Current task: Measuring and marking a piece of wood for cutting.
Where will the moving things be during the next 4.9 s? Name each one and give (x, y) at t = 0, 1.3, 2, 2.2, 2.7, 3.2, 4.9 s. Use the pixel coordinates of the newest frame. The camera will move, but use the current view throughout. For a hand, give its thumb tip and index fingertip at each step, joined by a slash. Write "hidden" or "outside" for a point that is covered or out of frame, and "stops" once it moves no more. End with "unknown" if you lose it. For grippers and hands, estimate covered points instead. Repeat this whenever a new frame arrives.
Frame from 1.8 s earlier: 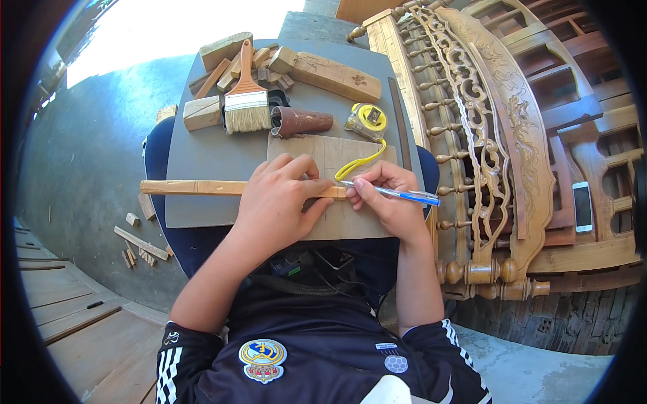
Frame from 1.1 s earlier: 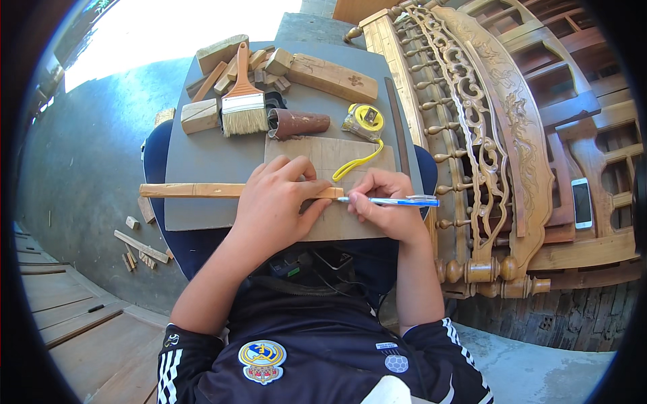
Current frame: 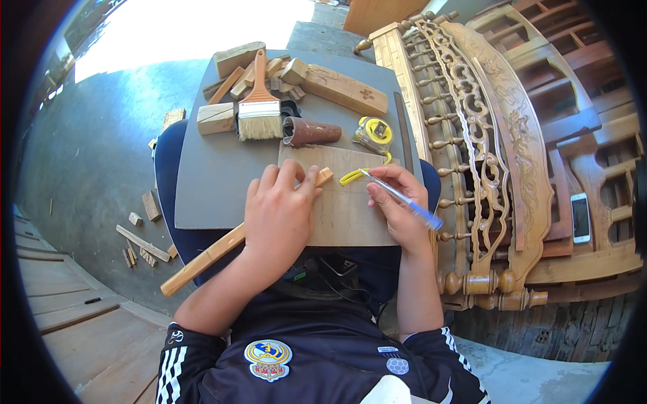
long thin wooden stick: (248, 230) (245, 216) (245, 216) (245, 217) (245, 218) (245, 217) hidden
blue ballpoint pen: (400, 197) (345, 127) stops
dark hacksaw blade: (405, 137) (405, 132) (406, 134) (407, 135) (409, 141) (412, 145) (417, 149)
right hand: (368, 185)/(369, 174) (407, 157)/(407, 149) (408, 161)/(407, 154) (409, 162)/(407, 156) (411, 169)/(407, 164) (410, 173)/(407, 168) (412, 192)/(410, 185)

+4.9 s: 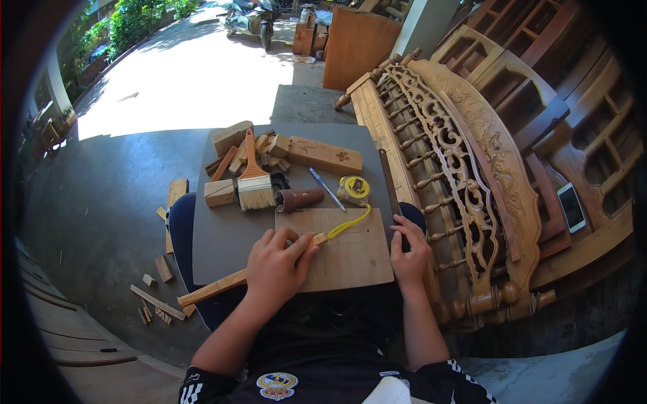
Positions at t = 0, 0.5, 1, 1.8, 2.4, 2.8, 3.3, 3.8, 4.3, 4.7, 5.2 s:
long thin wooden stick: hidden (252, 272) (250, 274) (251, 284) (240, 280) (246, 297) stops
dark hacksaw blade: (392, 196) (404, 196) (409, 198) (335, 239) (325, 249) (321, 251) (318, 250) (324, 258) (321, 253) (341, 274) (326, 261)
right hand: (397, 234)/(393, 228) (399, 235)/(396, 230) (402, 234)/(399, 231) (358, 287)/(354, 252) (348, 285)/(338, 256) (345, 289)/(332, 260) (343, 289)/(331, 258) (353, 299)/(338, 268) (351, 296)/(335, 263) (370, 313)/(354, 283) (357, 303)/(340, 270)

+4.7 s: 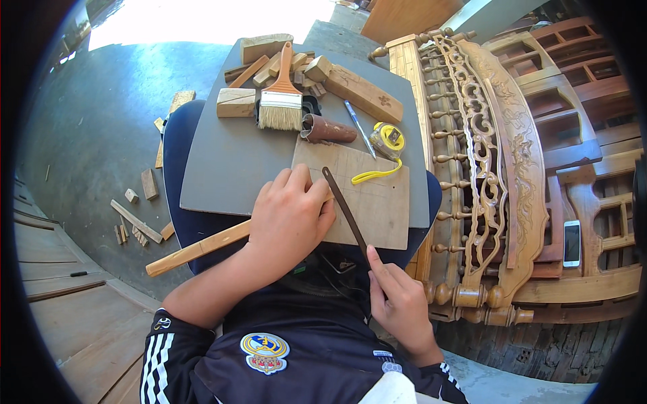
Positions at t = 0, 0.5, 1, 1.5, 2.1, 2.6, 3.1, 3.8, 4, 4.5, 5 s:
dark hacksaw blade: (355, 228) (342, 208) (343, 208) (358, 236) (357, 237) (344, 214) (334, 192) (346, 195) (371, 233) (352, 211) (335, 191)
right hand: (374, 279)/(370, 243) (362, 264)/(358, 224) (362, 265)/(358, 224) (375, 287)/(372, 251) (373, 286)/(372, 252) (360, 268)/(360, 229) (355, 248)/(350, 208) (369, 242)/(357, 207) (390, 276)/(381, 245) (379, 261)/(367, 225) (355, 248)/(351, 203)

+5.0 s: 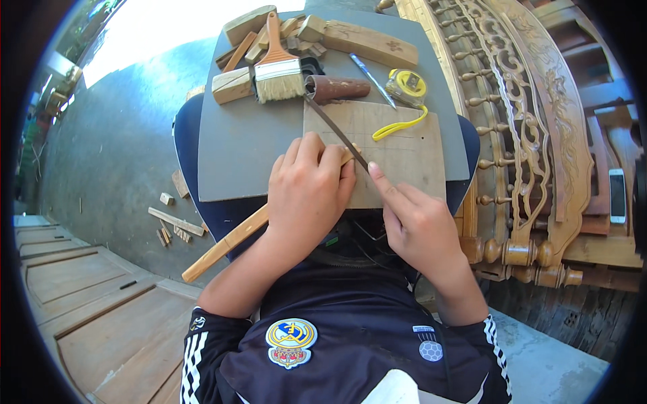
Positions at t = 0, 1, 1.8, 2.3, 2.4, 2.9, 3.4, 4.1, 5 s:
dark hacksaw blade: (355, 153) (378, 179) (358, 151) (361, 153) (362, 157) (360, 153) (362, 156) (362, 156) (392, 195)
right hand: (388, 212)/(374, 162) (410, 236)/(397, 193) (393, 206)/(373, 168) (396, 208)/(377, 169) (400, 217)/(382, 179) (394, 208)/(376, 168) (397, 209)/(379, 170) (397, 213)/(379, 177) (418, 248)/(407, 209)

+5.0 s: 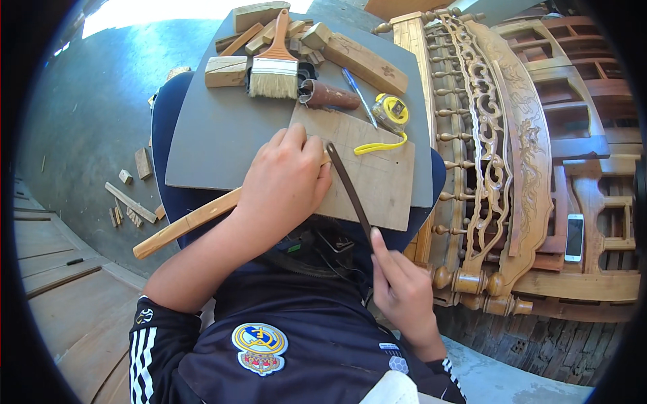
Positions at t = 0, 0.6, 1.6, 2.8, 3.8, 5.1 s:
long thin wooden stick: (229, 201) (229, 201) (232, 201) (231, 198) (231, 196) (244, 186)
dark hacksaw blade: (360, 211) (352, 194) (384, 235) (362, 151) stops
left hand: (323, 167)/(311, 160) (325, 166)/(312, 160) (322, 166)/(310, 160) (318, 168)/(312, 159) (319, 165)/(317, 154) (323, 170)/(346, 147)
right hand: (377, 266)/(374, 226) (370, 246)/(365, 210) (393, 278)/(395, 245) (362, 199)/(377, 164) stops

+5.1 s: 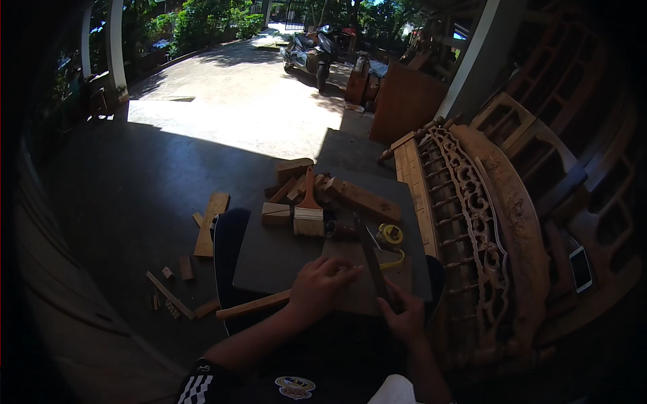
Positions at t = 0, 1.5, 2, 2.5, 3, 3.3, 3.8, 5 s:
long thin wooden stick: (289, 294) (290, 281) (290, 281) (290, 281) (290, 281) (290, 281) (302, 287) (316, 261)
dark hacksaw blade: (374, 269) (379, 266) (376, 262) (376, 264) (374, 264) (365, 257) (363, 257) (387, 260)
left hand: (345, 284)/(359, 266) (346, 387)/(356, 369) (376, 352)/(384, 341) (376, 358)/(386, 347) (347, 365)/(354, 357) (332, 367)/(339, 356) (317, 287)/(314, 280) (364, 268)/(367, 258)
right hand: (377, 302)/(383, 277) (382, 301)/(389, 281) (381, 303)/(388, 283) (380, 302)/(387, 282) (377, 299)/(383, 279) (375, 291)/(381, 270) (368, 288)/(376, 267) (384, 270)/(387, 255)

